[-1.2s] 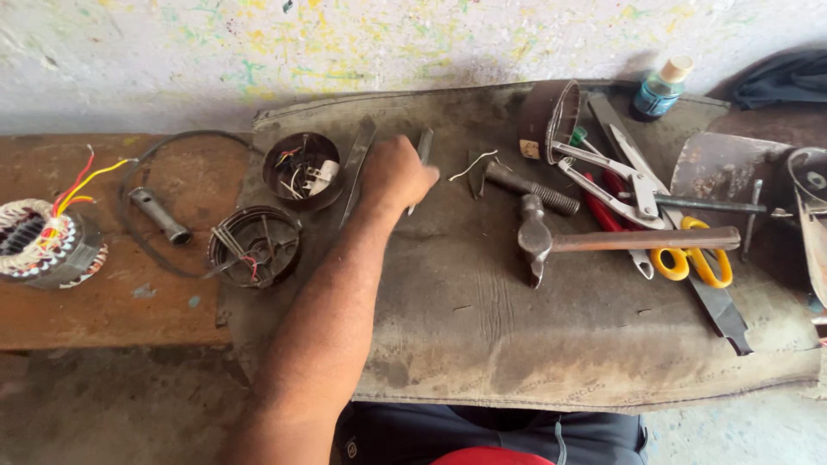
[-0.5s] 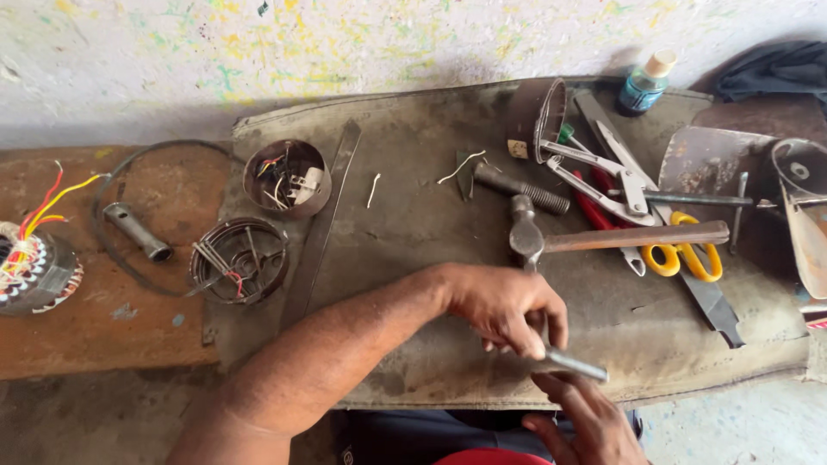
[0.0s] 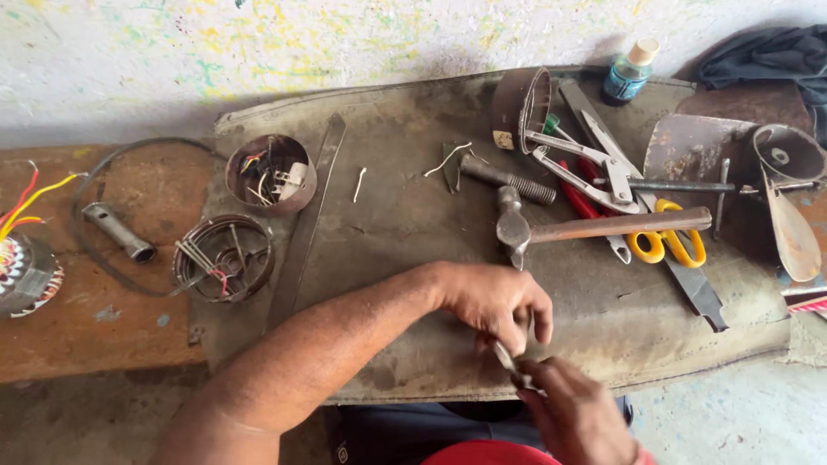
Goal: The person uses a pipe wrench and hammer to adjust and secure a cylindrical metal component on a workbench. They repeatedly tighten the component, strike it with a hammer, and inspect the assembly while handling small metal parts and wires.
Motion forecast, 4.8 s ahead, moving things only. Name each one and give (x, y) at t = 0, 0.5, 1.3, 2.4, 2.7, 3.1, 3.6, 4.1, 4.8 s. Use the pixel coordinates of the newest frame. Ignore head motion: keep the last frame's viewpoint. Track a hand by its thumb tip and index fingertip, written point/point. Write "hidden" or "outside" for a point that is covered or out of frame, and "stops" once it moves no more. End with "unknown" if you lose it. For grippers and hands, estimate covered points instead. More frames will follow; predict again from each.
ball-peen hammer with wooden handle: (584, 229) (584, 229) (584, 229) (685, 342) hidden hidden hidden hidden hidden
dark brown cylindrical motor cover: (522, 110) (522, 110) (522, 110) (522, 110) (522, 110) (522, 110) (522, 110) (539, 65) (406, 136)
bent white wire piece: (447, 159) (447, 159) (438, 147) (442, 155) (439, 153) (439, 155) (445, 154) (446, 142) (441, 174)
left hand: (520, 351)/(542, 342) (533, 308)/(532, 306) (449, 146)/(443, 152) (451, 157)/(441, 162) (462, 162)/(453, 168) (454, 160)/(443, 165) (445, 153)/(438, 159) (451, 140)/(442, 143) (398, 128)/(388, 91)
right hand: (520, 382)/(524, 366) (496, 380)/(493, 371) (557, 347)/(558, 335) (629, 352)/(627, 338) (667, 421)/(676, 422) (655, 409)/(662, 414) (576, 189)/(575, 184) (585, 42)/(552, 43) (465, 157)/(465, 134)

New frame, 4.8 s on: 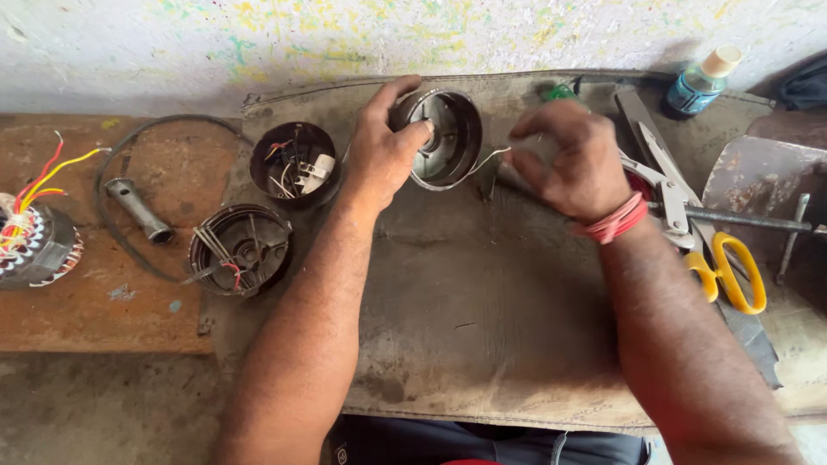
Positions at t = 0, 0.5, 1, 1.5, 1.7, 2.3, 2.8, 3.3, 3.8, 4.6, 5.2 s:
dark brown cylindrical motor cover: (437, 137) (428, 154) (438, 158) (440, 158) (437, 157) (436, 156) (437, 157) (438, 160) (444, 161) (443, 162) (443, 153)
yellow-handled scissors: (702, 230) (702, 230) (702, 230) (702, 230) (702, 230) (702, 230) (702, 230) (702, 230) (766, 301) (576, 190) (608, 168)
large threaded bolt: (519, 182) (519, 182) (519, 182) (519, 182) (519, 182) (527, 188) (533, 192) (541, 199) stops
small dark green strip: (486, 182) (486, 182) (486, 182) (486, 182) (486, 182) (450, 251) hidden hidden hidden hidden hidden
left hand: (429, 130)/(423, 86) (425, 105)/(430, 108) (423, 101)/(439, 105) (446, 129)/(439, 105) (445, 126)/(435, 107) (442, 121)/(433, 100) (445, 129)/(435, 103) (445, 133)/(434, 109) (457, 137)/(444, 104) (458, 140)/(447, 100) (450, 119)/(445, 96)
right hand: (499, 169)/(503, 143) (524, 158)/(528, 137) (587, 132)/(599, 118) (570, 130)/(583, 115) (644, 92)/(645, 87) (489, 239)/(467, 215) (538, 190)/(540, 176) (591, 210)/(623, 173) (744, 314)/(765, 291) (601, 90)/(630, 69) (527, 191)/(516, 174)

